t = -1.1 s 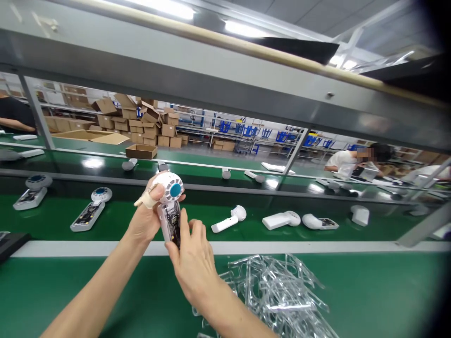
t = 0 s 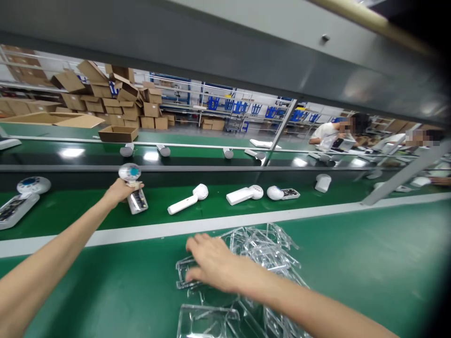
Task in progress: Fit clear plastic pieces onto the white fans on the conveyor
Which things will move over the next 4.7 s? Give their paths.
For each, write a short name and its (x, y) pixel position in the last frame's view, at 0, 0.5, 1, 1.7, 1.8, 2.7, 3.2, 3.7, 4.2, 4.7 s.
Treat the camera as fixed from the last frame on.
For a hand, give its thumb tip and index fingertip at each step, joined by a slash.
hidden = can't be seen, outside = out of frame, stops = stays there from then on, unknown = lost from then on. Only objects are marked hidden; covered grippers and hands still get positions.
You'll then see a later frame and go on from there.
white handheld fan: (134, 188) outside stops
white handheld fan: (188, 200) (180, 205) (174, 222) (163, 231) (154, 231) hidden hidden (95, 191) outside outside
white handheld fan: (245, 194) (245, 194) (245, 194) (245, 194) (245, 194) (245, 194) (245, 194) (245, 194) (135, 205) (90, 194)
clear plastic cover: (190, 272) (200, 248) (196, 215) (218, 212) (219, 214) (160, 206) (151, 204) (108, 203) hidden hidden
clear plastic cover: hidden (195, 263) (195, 263) (195, 263) (195, 263) (195, 263) (195, 263) (190, 263) (184, 252) (177, 215)
left hand: (147, 181)/(136, 180) (198, 195)/(195, 189) (182, 189)/(175, 180) (192, 222)/(194, 205) (185, 219)/(185, 202) (143, 177)/(154, 160) (164, 190)/(159, 181) (141, 176)/(131, 173) (168, 212)/(171, 189) (109, 162)/(127, 164)
right hand: (185, 273)/(187, 252) (207, 247)/(192, 235) (193, 221)/(196, 207) (209, 206)/(209, 197) (208, 209)/(206, 201) (168, 210)/(181, 184) (183, 172)/(174, 191) (185, 279)/(186, 262) (167, 294)/(168, 279) (175, 224)/(177, 204)

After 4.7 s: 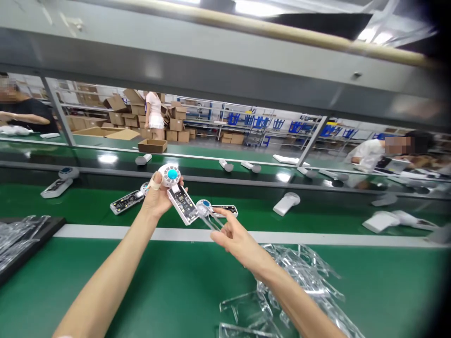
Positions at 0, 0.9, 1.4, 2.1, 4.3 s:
white handheld fan: (178, 192) (186, 193) (172, 198) (110, 198) hidden
white handheld fan: (215, 208) hidden hidden (167, 206) hidden
clear plastic cover: (213, 222) (199, 210) (199, 209) hidden hidden
left hand: (164, 171)/(172, 173) (204, 194)/(200, 191) (199, 196)/(194, 187) (164, 198)/(154, 203) unknown
right hand: (213, 229)/(212, 212) (204, 222)/(201, 195) (217, 188)/(202, 206) (236, 242)/(225, 240) (248, 301)/(231, 289)

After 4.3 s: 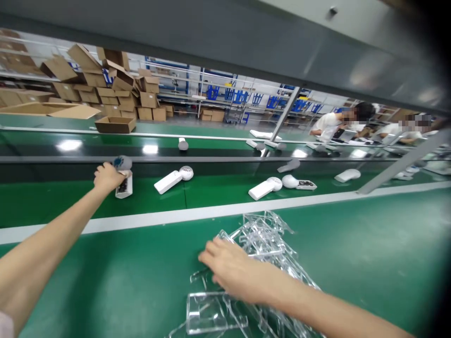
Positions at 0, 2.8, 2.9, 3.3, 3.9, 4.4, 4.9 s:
white handheld fan: (265, 188) (219, 195) (218, 194) (216, 189) (127, 178) (134, 176) (143, 171)
clear plastic cover: hidden hidden hidden (202, 251) (166, 271) (140, 196) (162, 193)

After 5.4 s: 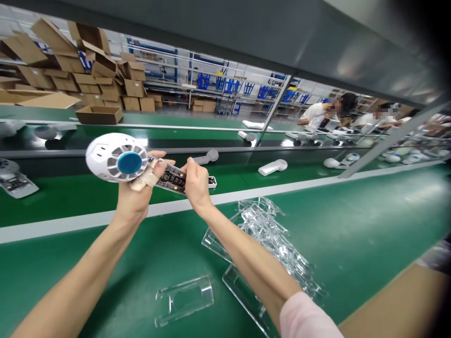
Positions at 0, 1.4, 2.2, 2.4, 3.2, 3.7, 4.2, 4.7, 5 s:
white handheld fan: (135, 166) outside outside outside outside outside outside hidden hidden
white handheld fan: (212, 182) (161, 181) (134, 168) (127, 165) (122, 155) (145, 154) (89, 159) outside outside
white handheld fan: (204, 157) (204, 157) (204, 157) (204, 157) (204, 157) (204, 157) (101, 161) (84, 150) (62, 137)
clear plastic cover: (217, 244) (204, 236) (155, 232) (164, 215) (159, 179) (170, 172) hidden hidden hidden
left hand: (168, 162)/(163, 156) (151, 175)/(135, 175) (141, 146)/(133, 143) (137, 141)/(132, 139) (163, 155)/(165, 157) (169, 159)/(169, 161) (135, 164)/(123, 152) unknown
right hand: (190, 158)/(178, 176) (202, 256)/(192, 231) (175, 248)/(165, 232) (181, 227)/(173, 201) (173, 182)/(171, 163) (188, 159)/(181, 173) unknown

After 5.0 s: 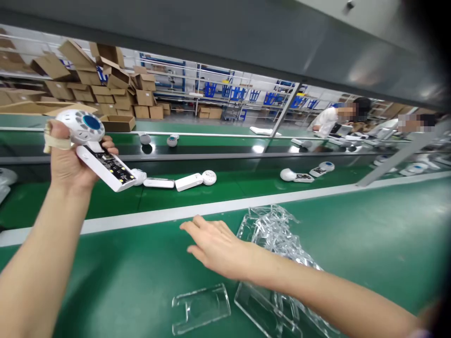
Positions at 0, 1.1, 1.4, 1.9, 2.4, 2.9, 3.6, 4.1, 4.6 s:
white handheld fan: (95, 146) (113, 158) (121, 160) (153, 161) (163, 173) (180, 175) (120, 172) stops
white handheld fan: (195, 179) (195, 179) (195, 179) (195, 179) (195, 179) (195, 179) (124, 172) (180, 176) (178, 167)
clear plastic cover: (201, 308) (175, 261) (193, 204) (167, 188) (192, 181) (185, 189) hidden hidden hidden
clear plastic cover: hidden (215, 240) (215, 240) (215, 240) (215, 240) (215, 240) (199, 207) (187, 194) (195, 186)
left hand: (49, 117)/(94, 126) (92, 121)/(119, 125) (114, 127)/(126, 130) (151, 145)/(160, 139) (189, 171)/(183, 163) (186, 169)/(182, 171) (128, 155)/(122, 147) (172, 148)/(174, 147) (188, 162)/(189, 162)
right hand: (195, 247)/(186, 238) (169, 281)/(173, 241) (183, 216)/(183, 189) (162, 193)/(173, 160) (210, 161)/(198, 171) (217, 218)/(205, 215) (201, 193)/(190, 187) (187, 188)/(188, 168) (197, 200)/(197, 172)

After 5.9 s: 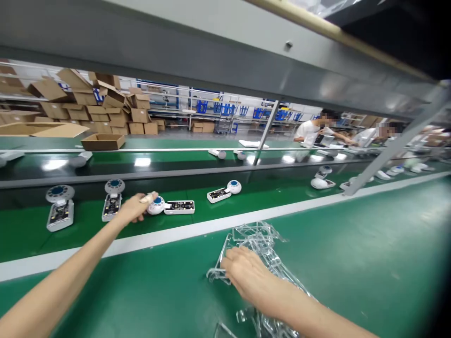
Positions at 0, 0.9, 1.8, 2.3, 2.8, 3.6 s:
white handheld fan: (171, 206) (161, 199) (157, 189) (148, 203) (104, 201) (32, 217)
white handheld fan: (224, 192) (224, 192) (224, 192) (224, 192) (224, 192) (127, 193)
clear plastic cover: (221, 263) (173, 207) (180, 202) (183, 211) (107, 213) hidden
clear plastic cover: hidden hidden hidden hidden (234, 268) (172, 300)
left hand: (156, 196)/(146, 199) (166, 183)/(160, 183) (171, 188)/(173, 184) (182, 197)/(176, 190) (130, 190)/(115, 187) (124, 166)/(134, 167)
right hand: (235, 273)/(224, 276) (174, 213)/(178, 193) (188, 215)/(183, 190) (204, 187)/(189, 203) (239, 270)/(241, 265) (194, 324)/(172, 283)

